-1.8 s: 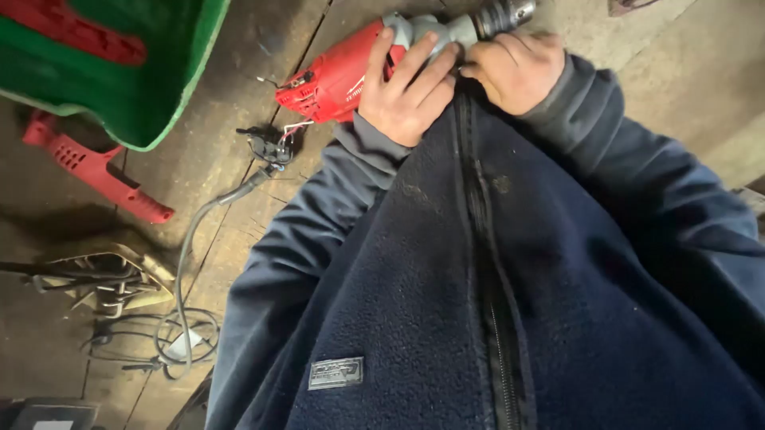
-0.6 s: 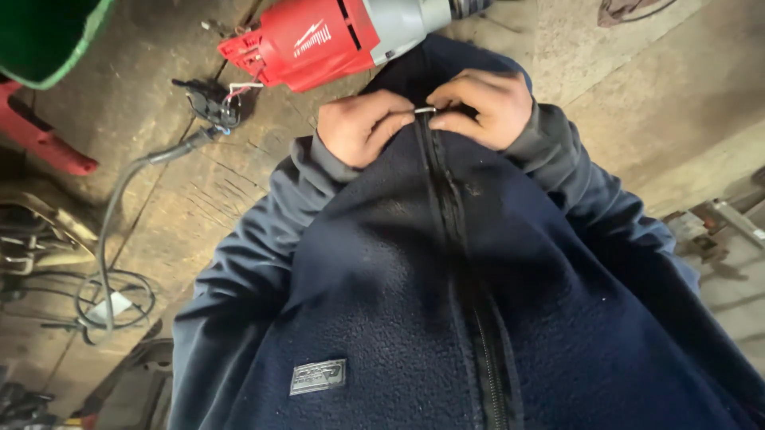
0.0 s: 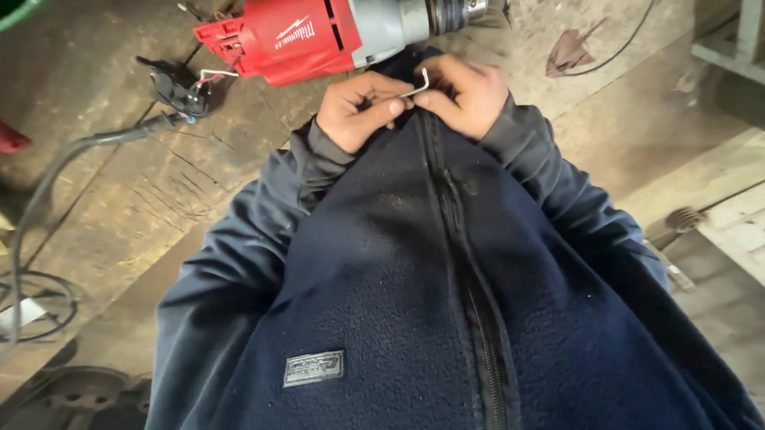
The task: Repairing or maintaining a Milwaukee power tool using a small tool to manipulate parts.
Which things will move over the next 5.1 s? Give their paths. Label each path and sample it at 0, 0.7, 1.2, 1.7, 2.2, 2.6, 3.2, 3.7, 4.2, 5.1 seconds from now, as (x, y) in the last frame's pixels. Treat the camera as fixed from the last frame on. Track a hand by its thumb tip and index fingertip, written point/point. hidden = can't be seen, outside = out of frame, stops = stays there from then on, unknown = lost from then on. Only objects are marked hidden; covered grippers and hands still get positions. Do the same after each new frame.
red and grey Milwaukee drill: (331, 31) (331, 31) (331, 31) (331, 31) (300, 18) outside outside outside outside outside
small silver hex key: (417, 87) (416, 53) (419, 41) (416, 40) (412, 35) (414, 37) (412, 36) (411, 23) (414, 30) hidden
left hand: (397, 105)/(405, 90) (409, 62)/(424, 48) (408, 47)/(428, 51) (403, 49)/(421, 50) (377, 56)/(387, 35) (376, 64)/(397, 32) (395, 40)/(399, 24) (384, 35)/(402, 14) (377, 42)/(393, 24) (387, 36)/(388, 24)
right hand: (418, 97)/(425, 72) (434, 53)/(434, 55) (429, 46)/(433, 46) (424, 44)/(428, 31) (416, 44)/(437, 41) (417, 45)/(442, 49) (424, 33)/(418, 40) (417, 24)/(418, 60) (420, 44)/(439, 22) (406, 26)/(419, 35)

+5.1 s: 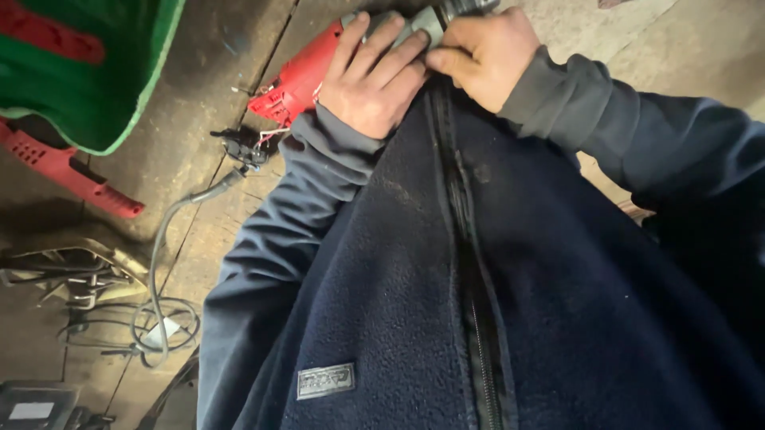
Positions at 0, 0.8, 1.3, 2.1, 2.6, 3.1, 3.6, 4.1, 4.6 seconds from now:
red and grey Milwaukee drill: (349, 57) (354, 59) (384, 58) (344, 55) (342, 53) (341, 56) (336, 53) (336, 56) (354, 55)
small silver hex key: hidden (454, 87) (419, 68) (429, 63) (428, 63) (427, 61) (425, 59) hidden hidden
left hand: (414, 74)/(414, 64) (430, 95)/(434, 78) (371, 48)/(401, 39) (407, 80)/(415, 58) (409, 76)/(409, 63) (409, 78)/(408, 65) (399, 78)/(402, 66) (405, 82)/(410, 64) (413, 76)/(414, 67)
right hand: (431, 57)/(445, 61) (465, 97)/(466, 72) (442, 59)/(437, 60) (433, 65)/(466, 66) (436, 62)/(439, 66) (437, 70)/(433, 65) (432, 62)/(436, 42) (437, 56)/(449, 57) (433, 45)/(445, 61)

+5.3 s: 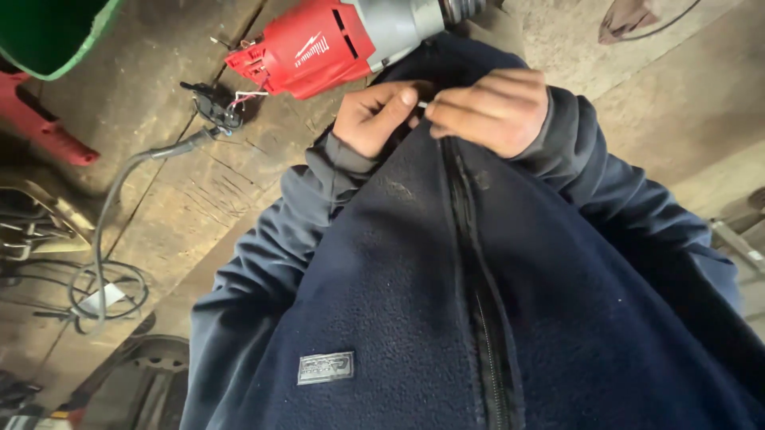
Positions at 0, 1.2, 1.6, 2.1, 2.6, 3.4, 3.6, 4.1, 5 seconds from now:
red and grey Milwaukee drill: (343, 38) (343, 38) (343, 38) (343, 38) (355, 20) (351, 19) (353, 18) (350, 21) (348, 25)
small silver hex key: (423, 105) (433, 60) (424, 50) (421, 43) (426, 39) hidden hidden hidden hidden
left hand: (408, 96)/(426, 91) (414, 74)/(431, 58) (417, 64)/(436, 54) (423, 78)/(431, 56) (414, 56)/outside (412, 44)/(411, 26) (407, 43)/(414, 19) (405, 43)/(410, 26) (399, 51)/(402, 37)
right hand: (438, 132)/(433, 111) (454, 54)/(447, 50) (447, 51)/(448, 50) (442, 42)/(448, 34) (444, 37)/(446, 38) (444, 21)/(445, 49) (441, 22)/(444, 49) (449, 32)/(457, 52) (433, 48)/(436, 29)

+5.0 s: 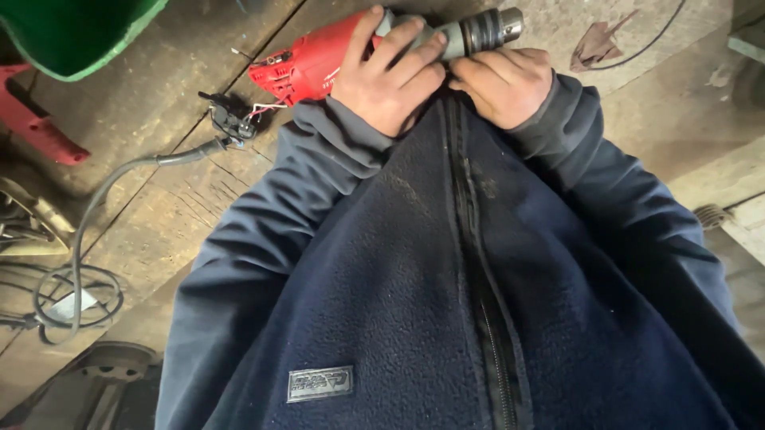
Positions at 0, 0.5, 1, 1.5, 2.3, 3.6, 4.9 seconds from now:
red and grey Milwaukee drill: (371, 51) (369, 44) (376, 49) (380, 56) (380, 56) (380, 68) (394, 69)
small silver hex key: hidden hidden (456, 90) (443, 144) (468, 97) (441, 86) (415, 74)
left hand: (425, 83)/(430, 71) (433, 77)/(436, 61) (423, 105)/(430, 72) (434, 160)/(435, 149) (422, 129)/(419, 112) (387, 111)/(381, 8) (389, 105)/(383, 16)
right hand: (454, 81)/(460, 65) (464, 55)/(464, 58) (482, 82)/(489, 77) (446, 150)/(450, 130) (477, 95)/(474, 89) (452, 88)/(450, 82) (428, 67)/(433, 64)

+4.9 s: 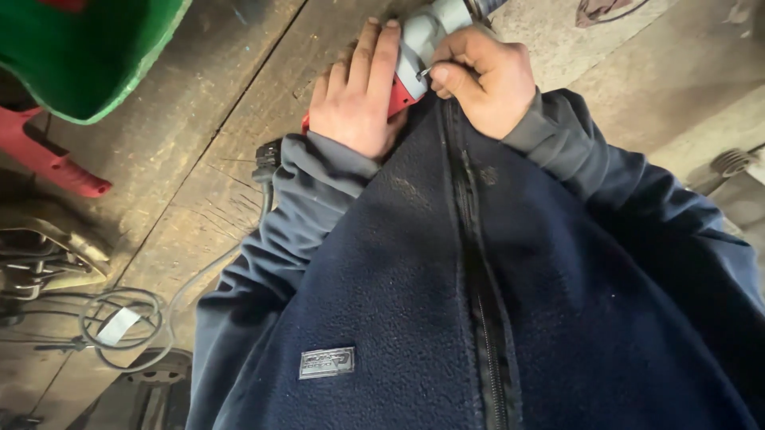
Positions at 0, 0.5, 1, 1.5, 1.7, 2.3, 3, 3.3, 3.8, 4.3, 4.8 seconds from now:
red and grey Milwaukee drill: (400, 69) (402, 68) (403, 70) (404, 69) (404, 68) (389, 68) (401, 77) (400, 77) (415, 56) (404, 50) (398, 55)
small silver hex key: (424, 74) (426, 70) (424, 73) (422, 80) (460, 105) (447, 71) (423, 63) (421, 64) (432, 66) (446, 89) (460, 111)
left hand: (400, 106)/(388, 22) (399, 108)/(386, 20) (399, 110)/(389, 23) (392, 76)/(387, 22) (395, 84)/(386, 22) (422, 96)/(423, 46) (402, 64)/(412, 54) (384, 80)/(420, 57) (429, 75)/(430, 58) (431, 64)/(426, 53) (434, 85)/(440, 57)
right hand: (437, 65)/(441, 62) (438, 64)/(443, 58) (434, 67)/(442, 64) (429, 71)/(438, 75) (424, 68)/(437, 77) (444, 68)/(447, 44) (435, 75)/(441, 73) (434, 76)/(437, 74) (437, 80)/(445, 75) (437, 71)/(445, 93) (440, 87)/(441, 108)

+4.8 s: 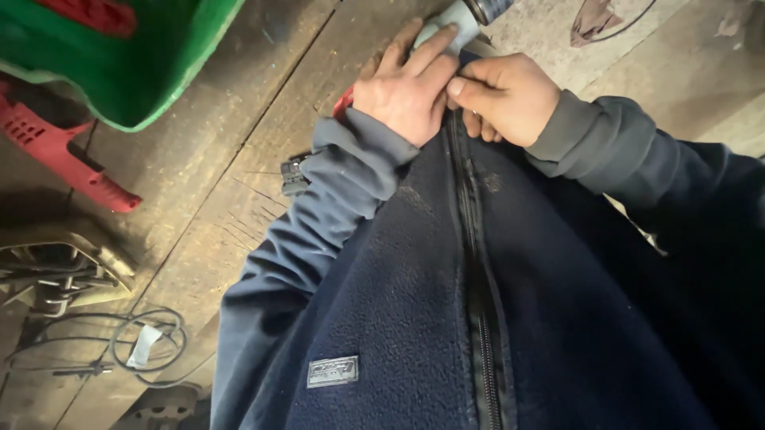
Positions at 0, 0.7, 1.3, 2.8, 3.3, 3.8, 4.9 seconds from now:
red and grey Milwaukee drill: (412, 62) (417, 74) (413, 72) (432, 65) stops
small silver hex key: (473, 110) (439, 74) (434, 73) (491, 101) (552, 81) (548, 29) hidden
left hand: (448, 87)/(453, 60) (419, 115)/(397, 30) (409, 121)/(385, 40) (490, 117)/(484, 109) (560, 90)/(545, 92) (564, 55)/(552, 55) (534, 67)/(524, 62)
right hand: (454, 87)/(455, 108) (449, 98)/(451, 63) (447, 74)/(437, 54) (498, 107)/(495, 89) (541, 77)/(529, 65) (554, 27)/(549, 19) (548, 52)/(544, 31)

